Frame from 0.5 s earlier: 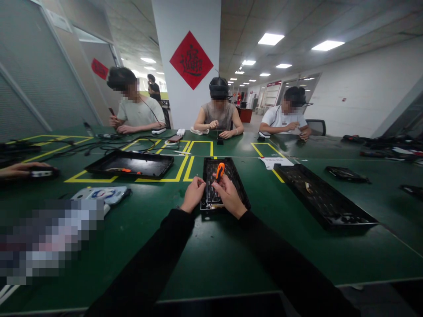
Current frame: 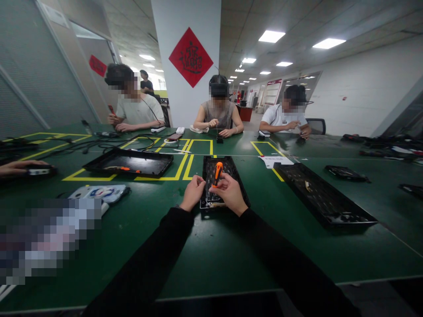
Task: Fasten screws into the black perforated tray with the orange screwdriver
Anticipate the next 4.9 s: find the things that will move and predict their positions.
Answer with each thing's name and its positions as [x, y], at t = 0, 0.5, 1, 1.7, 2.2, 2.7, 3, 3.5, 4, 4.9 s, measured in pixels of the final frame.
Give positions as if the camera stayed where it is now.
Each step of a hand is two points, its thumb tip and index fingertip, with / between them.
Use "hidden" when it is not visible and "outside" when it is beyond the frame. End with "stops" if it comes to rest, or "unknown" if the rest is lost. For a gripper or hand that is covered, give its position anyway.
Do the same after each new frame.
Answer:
right hand: [211, 190]/[215, 175] [210, 189]/[209, 181] [214, 183]/[212, 177] [217, 181]/[219, 171] [220, 179]/[219, 172] [220, 179]/[220, 173] [219, 180]/[219, 175] [217, 181]/[217, 175] [217, 181]/[218, 171] [216, 182]/[224, 165]

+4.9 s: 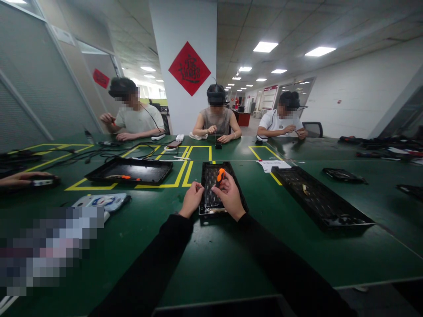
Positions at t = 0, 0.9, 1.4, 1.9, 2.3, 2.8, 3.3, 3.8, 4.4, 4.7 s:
left hand: [202, 188]/[202, 189] [203, 188]/[202, 189] [203, 189]/[202, 189] [202, 188]/[202, 189] [203, 188]/[202, 189] [203, 188]/[202, 189] [199, 186]/[198, 187] [195, 190]/[190, 193] [201, 185]/[196, 192] [201, 186]/[196, 192]
right hand: [214, 188]/[222, 172] [214, 187]/[216, 177] [215, 187]/[216, 177] [213, 190]/[216, 178] [215, 187]/[212, 182] [213, 190]/[216, 183] [215, 187]/[212, 181] stops

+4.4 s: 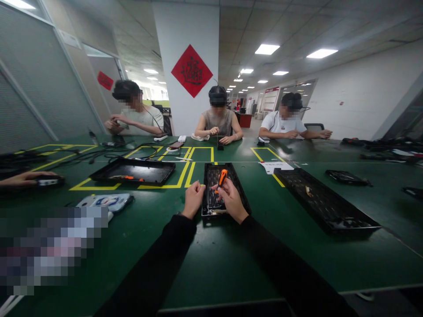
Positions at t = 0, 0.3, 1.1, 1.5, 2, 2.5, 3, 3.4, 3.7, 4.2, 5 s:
left hand: [204, 186]/[199, 193] [204, 187]/[199, 194] [205, 187]/[206, 194] [202, 185]/[195, 175] [211, 188]/[199, 174] [210, 190]/[206, 190] [206, 192]/[205, 191] [212, 190]/[202, 184] [210, 188]/[199, 186] [209, 188]/[201, 186] [216, 202]/[217, 203]

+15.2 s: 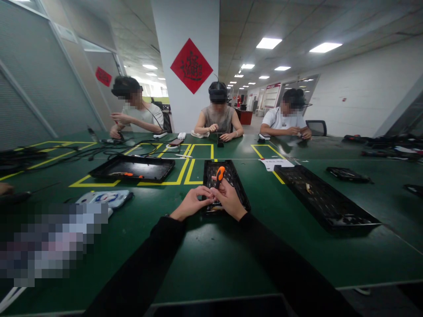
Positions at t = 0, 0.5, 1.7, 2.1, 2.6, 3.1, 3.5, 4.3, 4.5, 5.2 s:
left hand: [214, 201]/[214, 201] [214, 203]/[215, 201] [203, 184]/[203, 189] [203, 181]/[204, 180] [206, 184]/[207, 185] stops

